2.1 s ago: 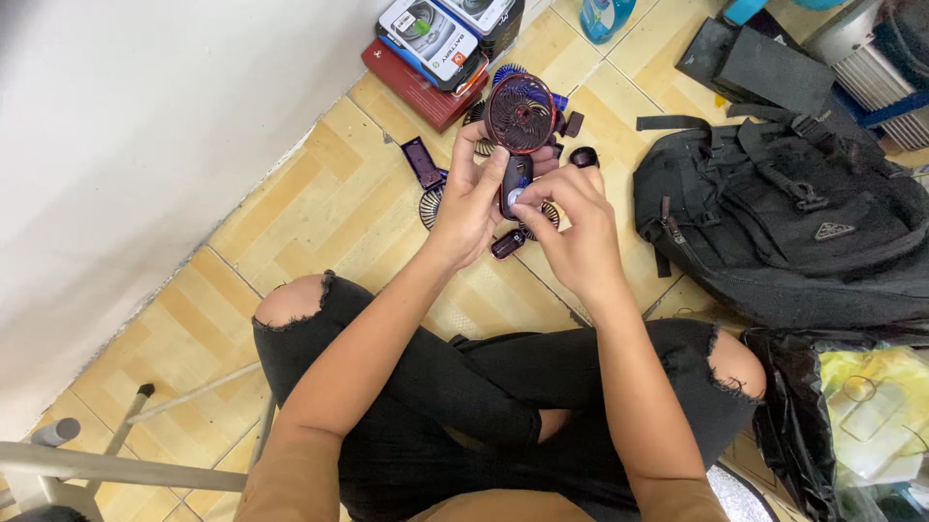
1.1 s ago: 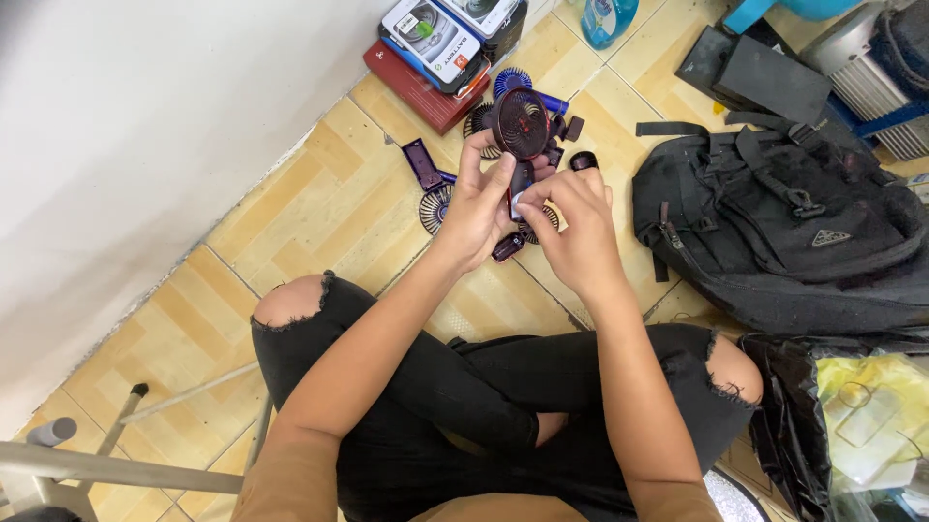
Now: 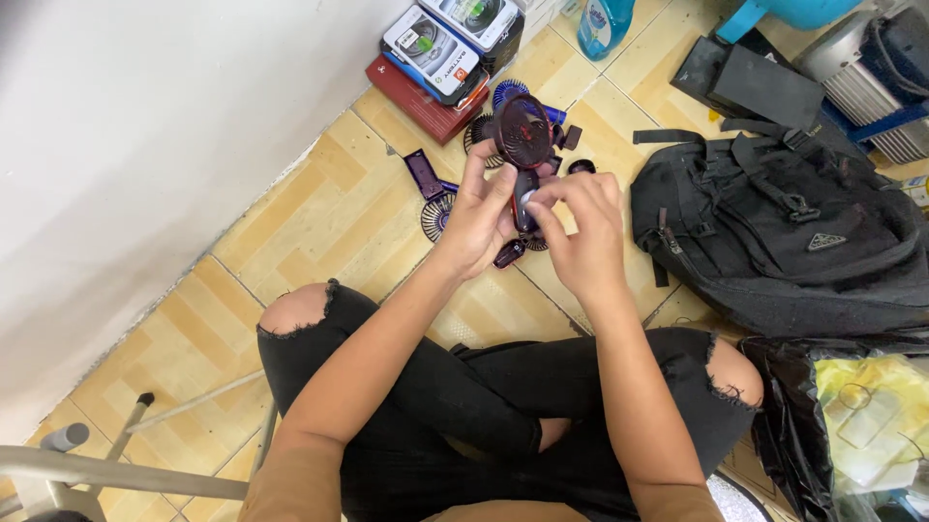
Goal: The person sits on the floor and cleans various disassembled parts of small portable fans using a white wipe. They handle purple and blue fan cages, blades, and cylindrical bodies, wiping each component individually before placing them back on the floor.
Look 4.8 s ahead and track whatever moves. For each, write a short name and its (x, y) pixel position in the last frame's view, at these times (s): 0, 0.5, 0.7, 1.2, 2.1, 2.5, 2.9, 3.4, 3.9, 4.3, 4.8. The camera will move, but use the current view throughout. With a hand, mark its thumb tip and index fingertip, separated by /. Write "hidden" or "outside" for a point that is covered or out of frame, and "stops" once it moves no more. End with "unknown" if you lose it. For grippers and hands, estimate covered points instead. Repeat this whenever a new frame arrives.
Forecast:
small white-blue wipe: (528, 200) (530, 200) (523, 238) (553, 209) (524, 219) (569, 182) (571, 183) (610, 165) (560, 182) (598, 166) (546, 196)
dark purple fan housing with cage and handle: (524, 157) (534, 165) (517, 155) (515, 149) (528, 161) (563, 195) (569, 205) (575, 212) (556, 202) (568, 215) (560, 206)
left hand: (507, 165)/(508, 141) (512, 177)/(515, 158) (497, 159)/(502, 139) (497, 156)/(499, 120) (512, 170)/(514, 132) (546, 203)/(551, 159) (558, 215)/(566, 172) (568, 223)/(579, 176) (541, 210)/(545, 168) (561, 220)/(571, 177) (549, 214)/(566, 184)
right hand: (526, 202)/(530, 200) (528, 202)/(532, 199) (528, 238)/(526, 234) (541, 214)/(548, 198) (521, 223)/(527, 218) (568, 177)/(575, 182) (573, 176)/(579, 179) (618, 156)/(625, 162) (565, 185)/(568, 186) (601, 170)/(607, 175) (545, 203)/(552, 200)

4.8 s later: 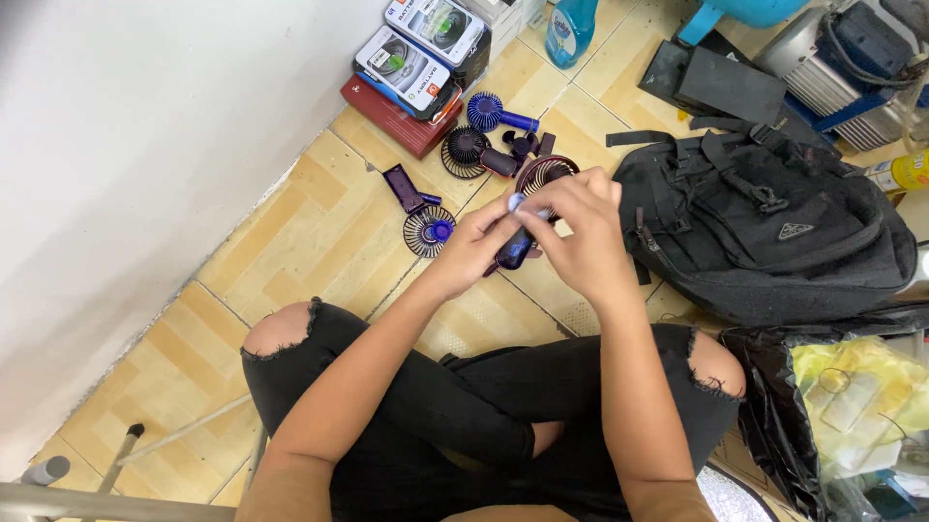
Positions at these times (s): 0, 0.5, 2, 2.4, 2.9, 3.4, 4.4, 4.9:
small white-blue wipe: (517, 203) (566, 182) (560, 203) (546, 198) (555, 184) (500, 204) (538, 181) (498, 196)
dark purple fan housing with cage and handle: (533, 212) (514, 193) (528, 223) (535, 236) (491, 181) (509, 208) (519, 214) (504, 203)
left hand: (523, 220)/(537, 191) (521, 222)/(488, 158) (517, 247)/(520, 166) (520, 251)/(516, 187) (500, 209)/(472, 151) (519, 235)/(503, 162) (523, 245)/(510, 177) (513, 233)/(494, 166)
right hand: (517, 210)/(523, 207) (571, 191)/(579, 188) (563, 192)/(567, 192) (552, 192)/(548, 194) (558, 184)/(566, 172) (504, 200)/(504, 202) (545, 172)/(548, 176) (506, 213)/(504, 209)

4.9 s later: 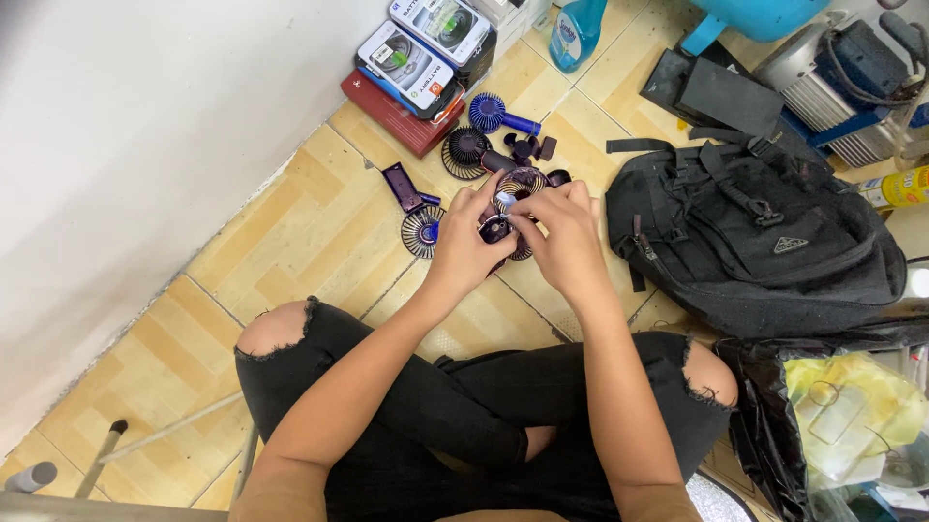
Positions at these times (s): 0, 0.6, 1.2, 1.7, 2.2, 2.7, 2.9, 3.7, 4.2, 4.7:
small white-blue wipe: (505, 202) (523, 187) (522, 194) (519, 217) (510, 225) (512, 227) (533, 209) (512, 231) (520, 233) (531, 202)
dark purple fan housing with cage and handle: (509, 207) (511, 214) (518, 217) (512, 213) (508, 213) (510, 214) (514, 218) (509, 217) (511, 220) (520, 229)
left hand: (518, 238)/(501, 170) (521, 244)/(507, 176) (522, 248)/(510, 180) (517, 244)/(506, 177) (513, 247)/(501, 177) (516, 249)/(505, 180) (516, 251)/(512, 182) (512, 251)/(506, 184) (509, 251)/(509, 184) (525, 262)/(519, 195)
right hand: (512, 219)/(511, 215) (525, 198)/(521, 184) (524, 200)/(525, 195) (527, 218)/(530, 215) (517, 225)/(520, 223) (517, 230)/(519, 226) (538, 205)/(541, 203) (519, 236)/(523, 233) (526, 238)/(532, 235) (534, 195)/(538, 193)

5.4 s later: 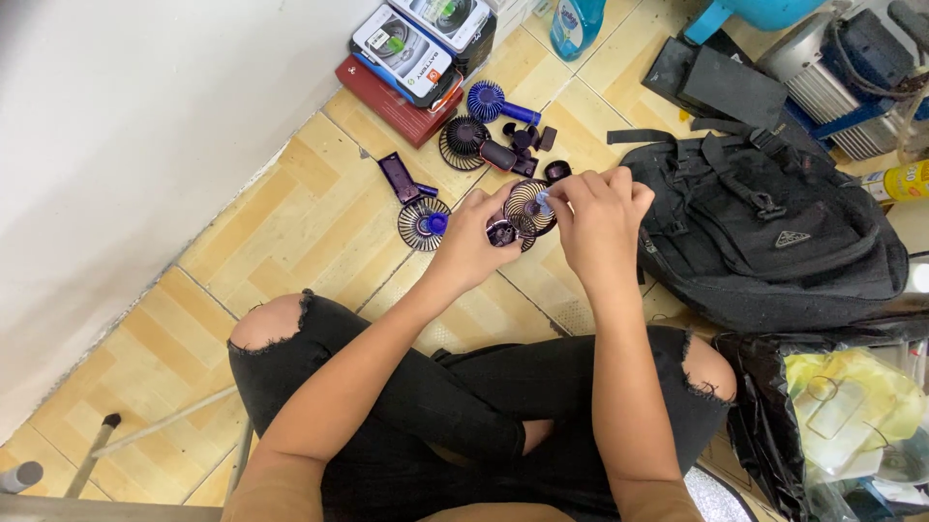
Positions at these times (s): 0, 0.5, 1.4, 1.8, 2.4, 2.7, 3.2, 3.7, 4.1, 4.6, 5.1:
small white-blue wipe: (544, 200) (531, 210) (523, 223) (514, 223) (513, 202) (526, 199) (519, 219) (526, 185) (503, 216) (508, 209) (568, 175)
dark purple fan housing with cage and handle: (520, 218) (513, 213) (514, 213) (510, 208) (512, 213) (511, 209) (505, 203) (513, 213) (510, 212) (508, 208) (519, 185)
left hand: (521, 251)/(516, 183) (517, 247)/(513, 179) (518, 248)/(513, 181) (511, 242)/(506, 176) (517, 248)/(515, 181) (515, 242)/(509, 173) (507, 236)/(499, 168) (517, 244)/(509, 177) (515, 245)/(508, 181) (511, 242)/(502, 178) (516, 204)/(509, 177)
right hand: (549, 198)/(555, 195) (533, 210)/(540, 206) (528, 223)/(535, 221) (523, 224)/(529, 223) (516, 191)/(519, 190) (532, 189)/(535, 189) (526, 222)/(525, 218) (533, 177)/(535, 178) (511, 216)/(514, 218) (509, 207)/(511, 208) (573, 175)/(582, 177)

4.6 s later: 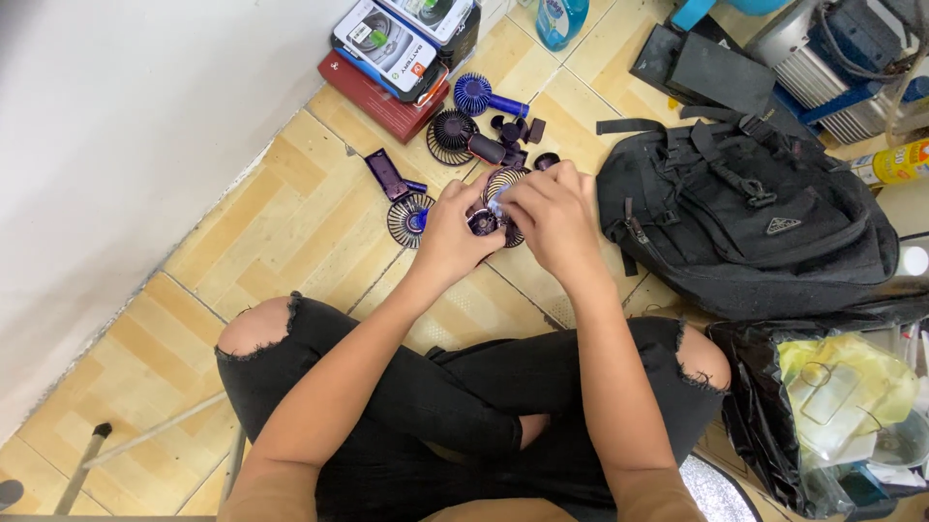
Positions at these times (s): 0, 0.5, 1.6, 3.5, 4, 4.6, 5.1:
small white-blue wipe: (498, 204) (557, 168) (567, 166) (636, 180) (637, 180) (634, 184) (646, 177)
dark purple fan housing with cage and handle: (498, 203) (508, 179) (520, 200) (498, 240) stops
left hand: (503, 237)/(491, 173) (506, 199)/(499, 171) (502, 191)/(535, 208) unknown
right hand: (498, 202)/(501, 203) (561, 167)/(571, 169) (564, 167)/(575, 159) (649, 170)/(650, 166) (646, 172)/(648, 167) (643, 175)/(645, 169) (653, 173)/(659, 165)

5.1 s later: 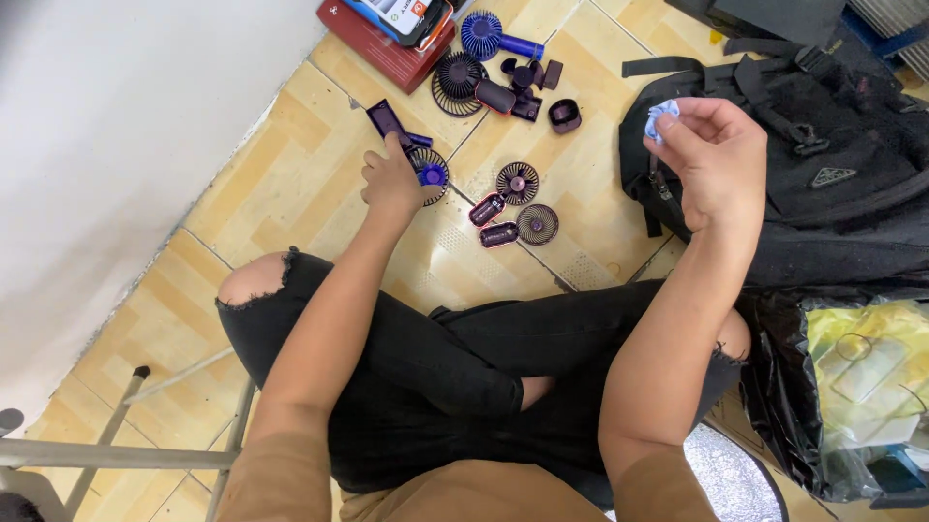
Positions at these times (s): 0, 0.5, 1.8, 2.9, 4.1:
small white-blue wipe: (660, 120) (649, 123) (506, 171) (498, 171) (563, 168)
blue round plastic fan cap: (433, 175) (433, 177) (490, 157) (494, 163) (479, 162)
left hand: (436, 193)/(393, 139) (418, 176)/(418, 158) (495, 184)/(493, 128) (491, 171)/(498, 138) (452, 158)/(483, 129)
right hand: (668, 115)/(676, 106) (658, 108)/(660, 111) (507, 175)/(516, 162) (500, 170)/(500, 170) (563, 172)/(569, 165)

